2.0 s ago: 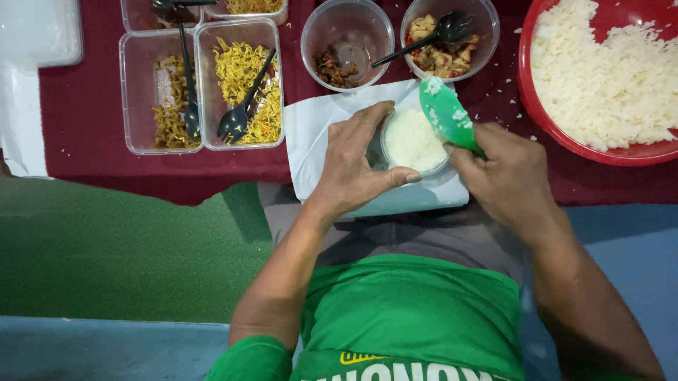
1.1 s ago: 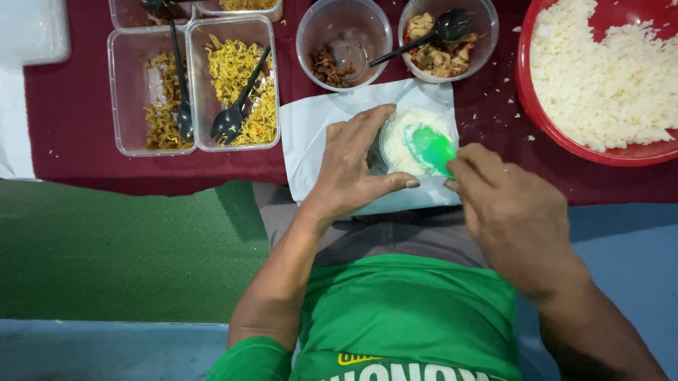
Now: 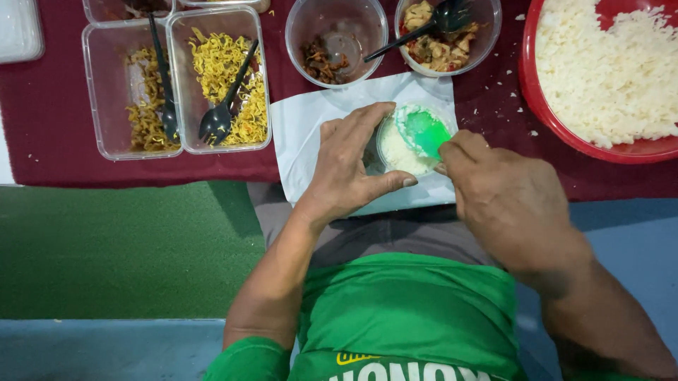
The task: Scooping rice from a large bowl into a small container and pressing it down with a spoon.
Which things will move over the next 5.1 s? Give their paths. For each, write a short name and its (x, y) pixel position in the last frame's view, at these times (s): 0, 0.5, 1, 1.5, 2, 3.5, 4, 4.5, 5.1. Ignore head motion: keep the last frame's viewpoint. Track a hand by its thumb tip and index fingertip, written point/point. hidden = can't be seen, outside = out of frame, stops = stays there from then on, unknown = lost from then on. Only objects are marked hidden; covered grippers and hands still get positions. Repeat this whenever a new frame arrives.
green plastic rice spoon: (429, 134) (425, 132) (420, 138) (451, 135) (432, 137) (451, 115) (456, 123) (458, 143) (433, 133)
left hand: (416, 184)/(394, 107) (415, 183)/(392, 106) (417, 183)/(394, 110) (415, 184)/(390, 107) (413, 186)/(390, 109) (415, 192)/(391, 107) (413, 178)/(383, 98) (410, 168)/(377, 97) (415, 175)/(384, 102)
right hand: (456, 178)/(448, 169) (469, 152)/(448, 144) (453, 160)/(435, 143) (497, 172)/(465, 148) (465, 177)/(457, 165) (454, 146)/(457, 122) (453, 150)/(464, 163) (461, 165)/(463, 136) (446, 168)/(444, 152)

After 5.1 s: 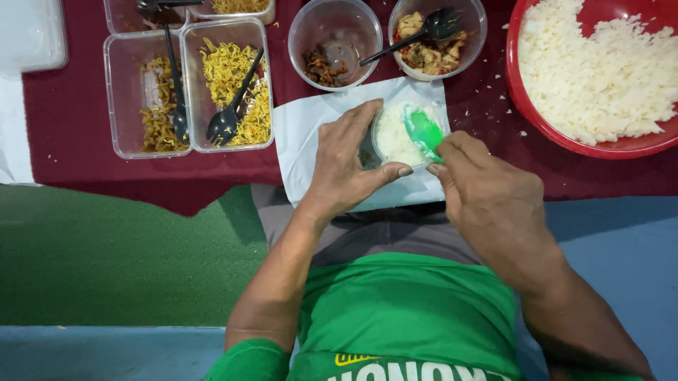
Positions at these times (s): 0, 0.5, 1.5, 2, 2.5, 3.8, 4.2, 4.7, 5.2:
green plastic rice spoon: (425, 132) (425, 129) (415, 125) (409, 125) (422, 121) (434, 132) (435, 132) (448, 126) (423, 137)
left hand: (409, 172)/(379, 104) (410, 174)/(380, 106) (410, 171)/(383, 105) (410, 171)/(383, 104) (409, 170)/(381, 104) (381, 144)/(361, 95) (370, 135)/(341, 92) (357, 133)/(358, 110) (418, 167)/(372, 99)
right hand: (438, 165)/(436, 150) (431, 157)/(439, 159) (421, 156)/(438, 157) (429, 155)/(433, 144) (436, 139)/(433, 120) (432, 148)/(440, 138) (436, 152)/(439, 142) (448, 152)/(451, 141) (439, 157)/(437, 154)

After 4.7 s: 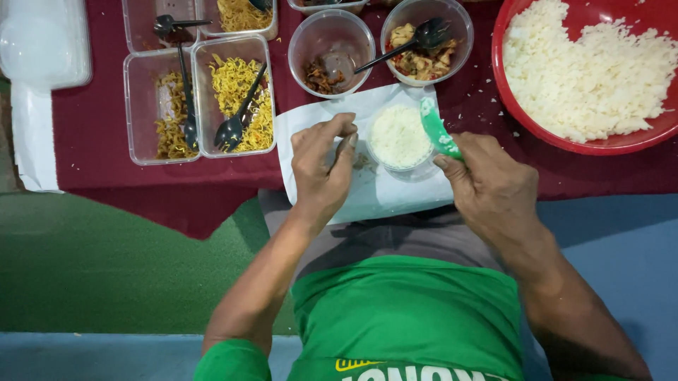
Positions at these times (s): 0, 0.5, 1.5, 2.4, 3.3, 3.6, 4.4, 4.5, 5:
green plastic rice spoon: (438, 128) (414, 139) (401, 125) (398, 128) (436, 106) (435, 123) (401, 129) (398, 130) (396, 134)
left hand: (353, 137)/(352, 115) (412, 169)/(366, 105) (412, 173)/(370, 102) (409, 176)/(376, 110) (403, 176)/(366, 101) (383, 173)/(369, 102) (409, 192)/(375, 108) (409, 191)/(375, 108) (406, 185)/(376, 110)
right hand: (438, 153)/(441, 142) (430, 158)/(428, 154) (426, 143)/(427, 147) (422, 146)/(409, 135) (437, 125)/(436, 118) (432, 143)/(435, 131) (407, 155)/(409, 142) (408, 155)/(408, 142) (426, 154)/(414, 138)

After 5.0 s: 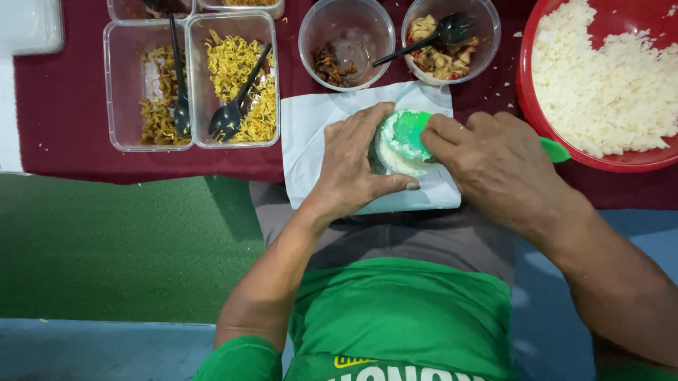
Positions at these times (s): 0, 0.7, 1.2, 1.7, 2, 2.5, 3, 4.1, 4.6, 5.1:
green plastic rice spoon: (412, 134) (408, 134) (408, 140) (430, 145) (439, 142) (423, 142) (417, 148) (423, 141) (424, 139) (428, 140)
left hand: (419, 189)/(393, 107) (421, 188)/(394, 108) (421, 189)/(394, 108) (419, 188)/(395, 106) (419, 187)/(393, 106) (418, 187)/(393, 109) (419, 189)/(395, 111) (413, 178)/(393, 111) stops
right hand: (442, 157)/(431, 139) (434, 161)/(418, 142) (434, 160)/(417, 142) (443, 170)/(440, 144) (454, 165)/(463, 190) (446, 178)/(431, 150) (456, 175)/(433, 152) (446, 165)/(445, 168) (446, 166)/(443, 172) (450, 169)/(446, 163)

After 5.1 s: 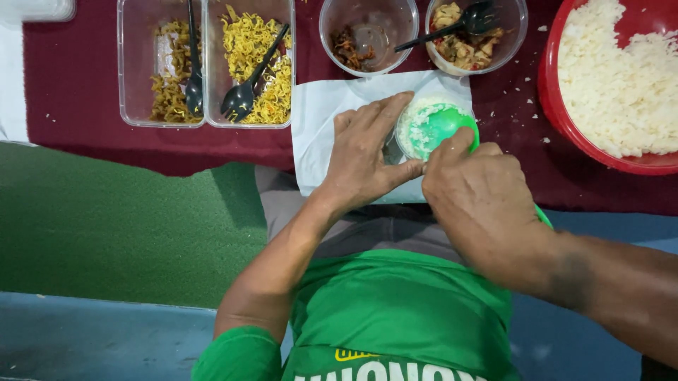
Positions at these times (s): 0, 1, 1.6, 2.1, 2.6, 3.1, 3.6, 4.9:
green plastic rice spoon: (444, 129) (453, 125) (456, 118) (461, 111) (476, 107) (468, 119) (461, 123) (453, 125)
left hand: (426, 163)/(410, 97) (427, 161)/(411, 97) (450, 171)/(417, 87) stops
right hand: (465, 160)/(460, 153) (462, 154)/(463, 159) (474, 143)/(474, 138) (473, 131)/(475, 113) (457, 155)/(481, 112) (471, 131)/(498, 82) (480, 116)/(506, 111) (464, 123)/(488, 123)

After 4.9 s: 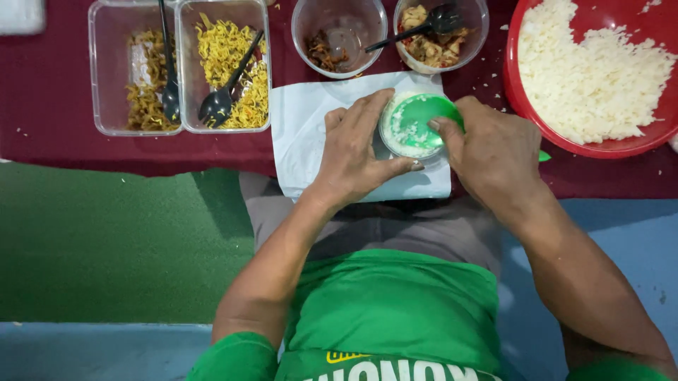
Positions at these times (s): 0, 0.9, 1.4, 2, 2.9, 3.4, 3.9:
green plastic rice spoon: (426, 123) (423, 125) (432, 112) (445, 122) (414, 134) stops
right hand: (436, 120)/(458, 119) (440, 124)/(455, 126) (449, 113)/(445, 108) (469, 120)/(471, 102) (432, 128)/(454, 126) (432, 130)/(448, 135) (427, 129)/(451, 130)

